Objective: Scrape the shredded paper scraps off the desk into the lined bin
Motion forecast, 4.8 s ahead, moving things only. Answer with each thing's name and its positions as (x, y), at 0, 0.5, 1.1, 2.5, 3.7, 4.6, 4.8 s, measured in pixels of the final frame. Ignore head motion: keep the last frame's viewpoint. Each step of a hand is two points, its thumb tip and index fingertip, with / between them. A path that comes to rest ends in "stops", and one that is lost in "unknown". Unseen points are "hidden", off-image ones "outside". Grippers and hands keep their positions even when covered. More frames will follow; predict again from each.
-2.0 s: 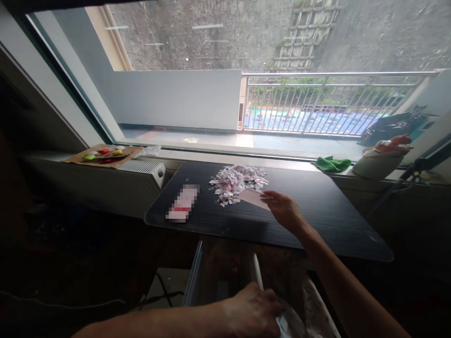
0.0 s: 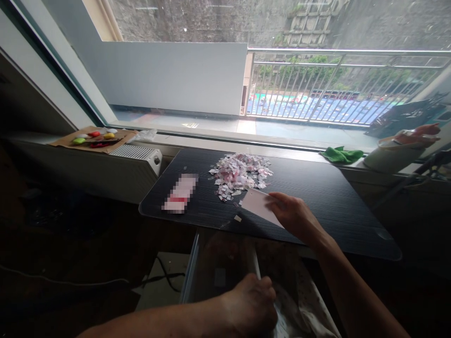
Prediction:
white plastic scraper card: (261, 207) (262, 209) (255, 219) (256, 200) (271, 216) (274, 231) (276, 239)
clear plastic bin: (221, 276) (221, 276) (221, 276) (220, 275) (215, 276) (211, 276) (211, 275)
left hand: (267, 320)/(260, 320) (267, 319)/(261, 320) (267, 321)/(263, 318) (268, 319)/(261, 317) (263, 313)/(256, 315) (260, 310)/(256, 314) (260, 309)/(257, 313)
right hand: (269, 204)/(262, 198) (270, 206)/(263, 201) (266, 215)/(256, 212) (267, 196)/(258, 195) (291, 208)/(280, 209) (302, 239)/(282, 233) (302, 247)/(285, 242)

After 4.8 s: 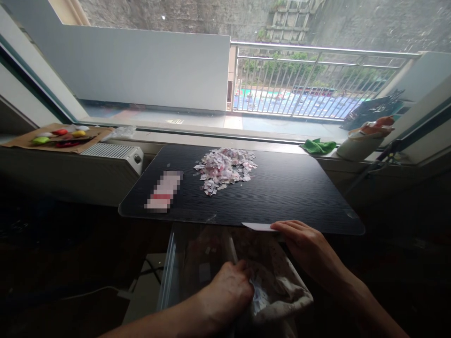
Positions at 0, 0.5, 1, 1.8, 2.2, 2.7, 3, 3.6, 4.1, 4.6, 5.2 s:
white plastic scraper card: (259, 227) (266, 233) (249, 208) (224, 189) (227, 196) (222, 199) (227, 198) (217, 206) (228, 203) (245, 201) (241, 208)
clear plastic bin: (199, 269) (201, 269) (210, 269) (211, 269) (211, 269) (210, 269) (210, 269) (208, 270) (200, 268) (182, 268) (181, 269)
cloth-lined basket bin: (269, 276) (271, 278) (275, 277) (275, 271) (275, 271) (275, 271) (276, 270) (275, 277) (271, 275) (253, 263) (252, 263)
left hand: (247, 293)/(244, 297) (250, 296)/(245, 299) (254, 302)/(249, 303) (257, 302)/(250, 303) (255, 297)/(250, 302) (255, 298)/(249, 302) (255, 299)/(250, 302) (253, 298)/(248, 300) (247, 294)/(242, 297) (229, 278)/(225, 283) (227, 277)/(224, 282)
right hand: (283, 231)/(267, 229) (292, 234)/(276, 230) (267, 209)/(257, 207) (237, 189)/(228, 188) (242, 195)/(232, 194) (237, 197)/(226, 197) (241, 197)/(230, 198) (232, 200)/(222, 202) (240, 198)/(231, 200) (256, 195)/(247, 196) (254, 201)/(246, 203)

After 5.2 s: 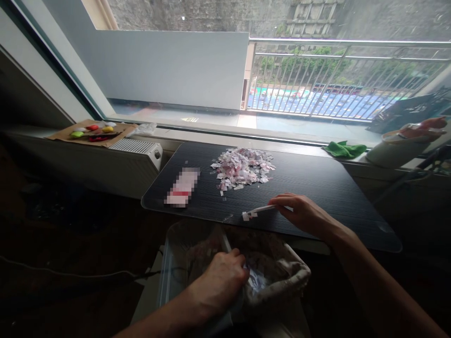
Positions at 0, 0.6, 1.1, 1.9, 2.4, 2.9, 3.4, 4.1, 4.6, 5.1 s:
white plastic scraper card: (259, 210) (276, 212) (281, 221) (274, 213) (253, 199) (252, 194) (254, 201) (251, 205) (257, 206) (249, 205)
clear plastic bin: (196, 265) (197, 264) (196, 264) (201, 264) (223, 268) stops
cloth-lined basket bin: (268, 268) (272, 271) (272, 273) (277, 277) (292, 279) stops
left hand: (242, 279)/(239, 284) (245, 282)/(243, 287) (244, 284)/(242, 289) (249, 287)/(245, 291) (267, 307)/(261, 307) (270, 310)/(263, 308) (271, 310)/(265, 307) (269, 308)/(264, 307) (269, 307)/(264, 308) (270, 309)/(265, 305)
right hand: (274, 204)/(264, 205) (288, 209)/(280, 207) (286, 213)/(275, 207) (280, 208)/(268, 204) (264, 191)/(257, 186) (261, 189)/(254, 184) (262, 195)/(252, 193) (261, 196)/(252, 193) (263, 197)/(254, 194) (257, 198)/(247, 195)

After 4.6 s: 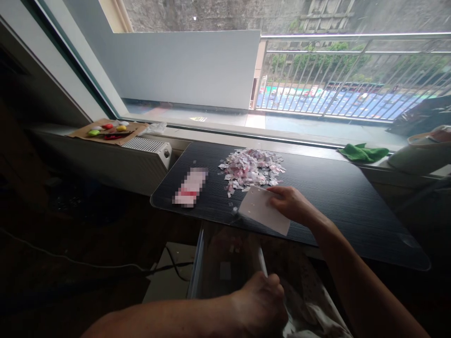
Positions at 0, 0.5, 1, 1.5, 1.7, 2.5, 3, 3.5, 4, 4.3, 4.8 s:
white plastic scraper card: (265, 209) (256, 208) (255, 203) (260, 212) (255, 222) (253, 223) (257, 200) (255, 198) (255, 200) (253, 200) (263, 208)
right hand: (272, 200)/(262, 197) (265, 202)/(255, 198) (264, 198)/(255, 192) (269, 206)/(257, 202) (263, 212)/(252, 208) (260, 210)/(249, 207) (265, 191)/(258, 185) (261, 189)/(253, 184) (263, 192)/(254, 185) (263, 192)/(254, 189) (275, 201)/(264, 198)

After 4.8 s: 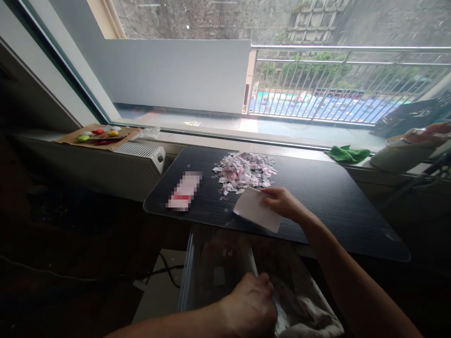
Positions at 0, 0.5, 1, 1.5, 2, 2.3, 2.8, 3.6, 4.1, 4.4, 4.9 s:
white plastic scraper card: (257, 209) (281, 205) (280, 220) (278, 212) (247, 202) (246, 193) (242, 196) (241, 203) (245, 209) (242, 221) (231, 214)
clear plastic bin: (218, 274) (218, 275) (204, 273) (218, 274) (221, 273) (222, 273) (222, 273) (223, 274) (215, 268) stops
cloth-lined basket bin: (290, 288) (293, 292) (279, 287) (292, 292) (289, 285) (291, 285) (291, 283) (293, 285) (284, 277) stops
left hand: (270, 315)/(262, 314) (267, 313)/(261, 316) (252, 298)/(250, 302) (264, 312)/(259, 313) (273, 315)/(265, 310) (275, 315)/(266, 311) (275, 315)/(265, 313) (274, 318)/(267, 314) (258, 296)/(253, 298) (260, 290)/(254, 293) (260, 292)/(254, 296)
right hand: (268, 202)/(258, 199) (290, 199)/(281, 193) (286, 213)/(275, 210) (283, 205)/(273, 200) (253, 193)/(246, 187) (254, 185)/(248, 179) (247, 187)/(239, 181) (247, 194)/(239, 189) (253, 201)/(246, 200) (249, 209)/(240, 208) (241, 206)/(231, 207)

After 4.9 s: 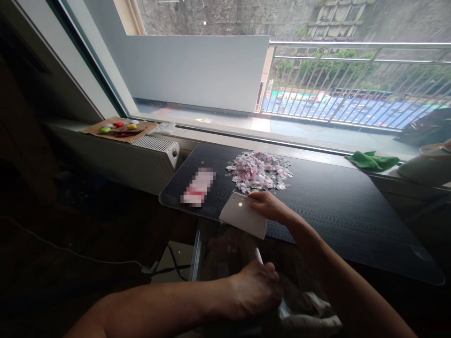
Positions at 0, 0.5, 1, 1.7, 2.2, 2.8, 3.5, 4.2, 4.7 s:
white plastic scraper card: (244, 214) (259, 218) (273, 196) (276, 199) (281, 198) (263, 193) (296, 216) (300, 231) (290, 203)
clear plastic bin: (225, 264) (230, 272) (224, 273) (225, 272) (224, 271) (225, 271) (219, 271) (212, 264) (234, 271)
cloth-lined basket bin: (296, 284) (304, 292) (299, 295) (298, 293) (297, 293) (297, 293) (292, 292) (287, 281) (312, 303)
left hand: (269, 296)/(264, 299) (276, 317)/(269, 316) (273, 317)/(268, 310) (275, 317)/(267, 316) (272, 315)/(266, 310) (273, 314)/(266, 314) (268, 310)/(263, 308) (259, 285)/(252, 286) (276, 318)/(271, 318)
right hand: (254, 207)/(244, 207) (269, 209)/(259, 202) (285, 191)/(275, 184) (288, 193)/(277, 185) (291, 194)/(282, 186) (277, 191)/(266, 184) (309, 209)/(296, 201) (307, 221)/(293, 214) (300, 198)/(292, 190)

